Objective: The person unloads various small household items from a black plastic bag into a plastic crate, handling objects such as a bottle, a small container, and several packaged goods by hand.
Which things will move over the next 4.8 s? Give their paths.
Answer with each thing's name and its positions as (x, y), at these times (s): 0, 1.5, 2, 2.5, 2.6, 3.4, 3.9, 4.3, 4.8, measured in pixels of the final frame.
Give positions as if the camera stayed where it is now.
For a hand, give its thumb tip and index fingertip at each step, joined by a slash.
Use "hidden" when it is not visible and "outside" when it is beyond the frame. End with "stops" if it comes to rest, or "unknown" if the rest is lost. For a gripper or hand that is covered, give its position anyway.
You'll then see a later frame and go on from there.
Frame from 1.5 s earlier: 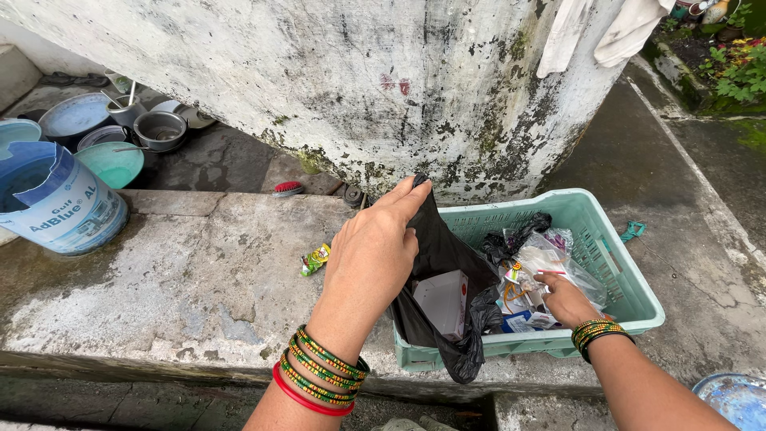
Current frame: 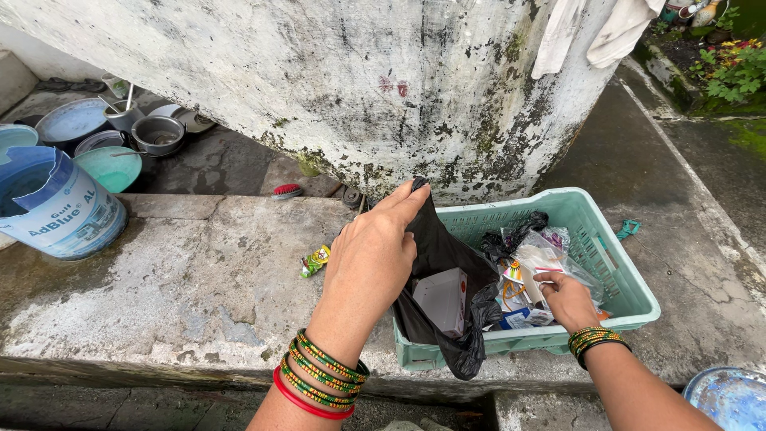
black plastic bag: (449, 281) (432, 272) (436, 266) (433, 262) (434, 261) (435, 260) (443, 257) (436, 270) (443, 276)
small brownish plastic bottle: hidden hidden hidden hidden hidden hidden (430, 278) (440, 276) (477, 244)
left hand: (400, 240)/(424, 187) (390, 245)/(413, 190) (404, 226)/(427, 175) (404, 227)/(427, 175) (406, 228)/(429, 178) (402, 227)/(426, 175) (398, 233)/(423, 181) (399, 235)/(422, 181) (400, 224)/(426, 178)
right hand: (545, 290)/(539, 280) (441, 337)/(412, 330) (425, 291)/(420, 285) (420, 290)/(412, 299) (416, 292)/(416, 295) (411, 292)/(423, 283) (429, 288)/(436, 265) (456, 280)/(461, 260) (523, 248)/(503, 243)

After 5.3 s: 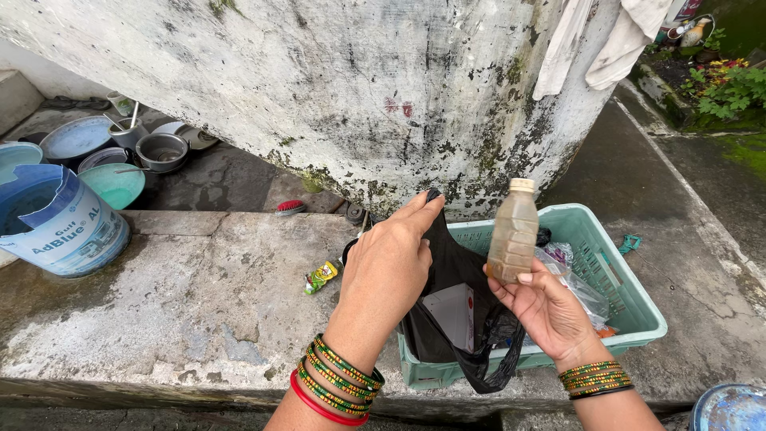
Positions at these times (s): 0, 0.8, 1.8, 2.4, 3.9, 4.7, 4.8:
black plastic bag: (457, 290) (457, 295) (458, 290) (459, 296) (490, 281) (509, 241) (508, 239)
small brownish plastic bottle: (513, 233) (511, 254) (484, 279) (508, 270) hidden hidden hidden
left hand: (418, 245)/(436, 198) (420, 246)/(439, 197) (422, 248)/(439, 199) (424, 247)/(443, 198) (436, 236)/(453, 188) (449, 234)/(471, 180) (447, 235)/(470, 179)
right hand: (521, 275)/(502, 246) (505, 269)/(499, 244) (495, 273)/(519, 241) (518, 266)/(536, 230) (508, 318)/(504, 298) (496, 300)/(493, 288) (496, 301)/(493, 289)

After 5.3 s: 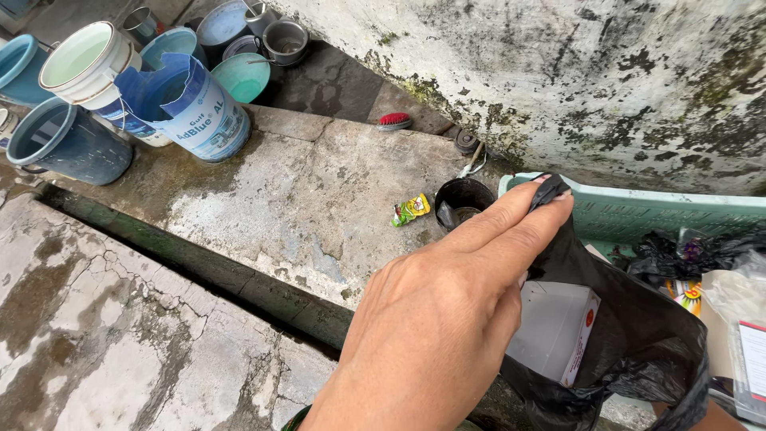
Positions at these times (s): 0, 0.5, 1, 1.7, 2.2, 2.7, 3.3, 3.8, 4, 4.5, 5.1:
black plastic bag: (610, 323) (533, 350) (525, 352) (520, 372) (524, 347) (517, 330) (512, 348) (477, 388) (488, 375) (519, 376) (536, 375)
teal-handled utensil: hidden (622, 285) hidden hidden hidden hidden hidden (529, 311) (575, 300) (635, 317) (620, 318)
left hand: (499, 283)/(557, 202) (489, 291)/(522, 241) (476, 338)/(515, 284) (477, 380)/(533, 316) (485, 355)/(539, 298) (476, 344)/(528, 286) (466, 345)/(515, 289) (452, 331)/(494, 270) (444, 317)/(481, 252) (460, 318)/(500, 247) (481, 314)/(518, 241)
right hand: (584, 305)/(585, 293) (635, 303)/(638, 284) (465, 329)/(465, 294) (496, 313)/(495, 281) (545, 332)/(579, 283) (502, 289)/(499, 267) (508, 290)/(504, 268) (522, 312)/(525, 282) (574, 312)/(584, 273) (651, 326)/(651, 323) (627, 329)/(624, 320)

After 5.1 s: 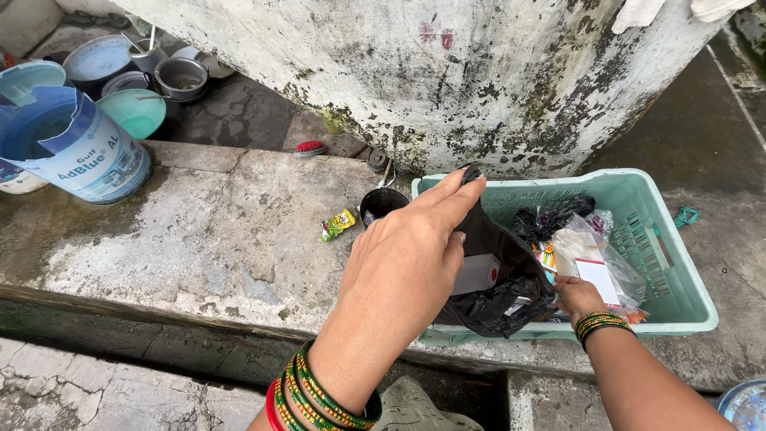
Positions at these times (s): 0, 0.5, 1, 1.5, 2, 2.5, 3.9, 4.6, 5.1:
black plastic bag: (497, 275) (496, 281) (490, 288) (487, 292) (482, 273) (481, 268) (470, 302) (466, 303) (477, 288)
left hand: (453, 239)/(474, 180) (453, 248)/(475, 187) (445, 251)/(469, 186) (441, 252)/(463, 187) (448, 257)/(468, 193) (447, 260)/(468, 193) (442, 269)/(464, 209) (451, 275)/(472, 217) (453, 279)/(475, 216)
right hand: (555, 285)/(552, 279) (557, 277)/(552, 271) (570, 265)/(567, 261) (583, 235)/(562, 243) (466, 284)/(463, 276) (478, 314)/(479, 276) (465, 278)/(463, 252) (461, 274)/(457, 256) (460, 281)/(462, 283)

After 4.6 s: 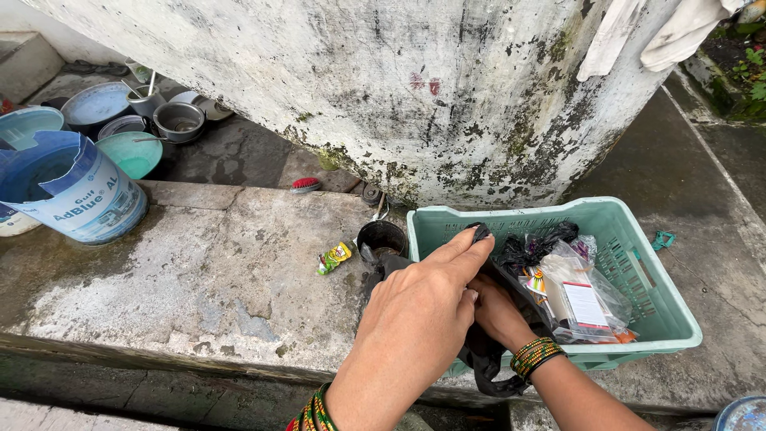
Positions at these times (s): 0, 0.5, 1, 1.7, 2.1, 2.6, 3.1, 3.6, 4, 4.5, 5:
black plastic bag: (481, 321) (491, 306) (492, 304) (489, 300) (486, 297) (486, 304) (489, 318) (485, 325) (485, 331) (495, 331) (499, 323)
clear packet with red logo: hidden hidden hidden hidden hidden hidden (474, 288) (478, 291) (479, 292) (503, 268) (559, 248)
right hand: (463, 300)/(458, 283) (462, 308)/(464, 310) (467, 322)/(466, 310) (465, 326)/(463, 311) (472, 313)/(464, 306) (473, 299)/(474, 297) (481, 282)/(472, 280) (483, 280)/(466, 277) (477, 289)/(474, 269) (541, 250)/(541, 246) (613, 240)/(616, 235)

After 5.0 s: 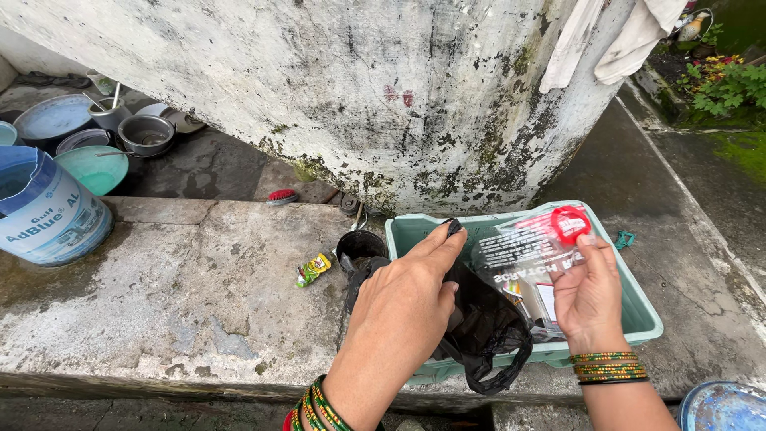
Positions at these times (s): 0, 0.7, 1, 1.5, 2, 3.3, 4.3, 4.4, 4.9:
clear packet with red logo: (533, 249) (563, 261) (566, 266) (546, 291) (536, 289) hidden hidden hidden hidden
small box with red-edged white label: (546, 302) (546, 302) (546, 302) (546, 302) (546, 302) (556, 297) (567, 302) stops
left hand: (446, 289)/(455, 234) (451, 289)/(460, 231) (451, 288)/(459, 232) (450, 285)/(458, 230) (449, 281)/(454, 227) (457, 276)/(459, 224) (456, 285)/(458, 226) stops
right hand: (581, 239)/(584, 234) (601, 247)/(609, 243) (589, 258)/(595, 255) (575, 289)/(586, 279) (560, 293)/(551, 283) (546, 307)/(538, 294) (517, 301)/(501, 298) (490, 327)/(469, 324) (466, 336)/(455, 331)

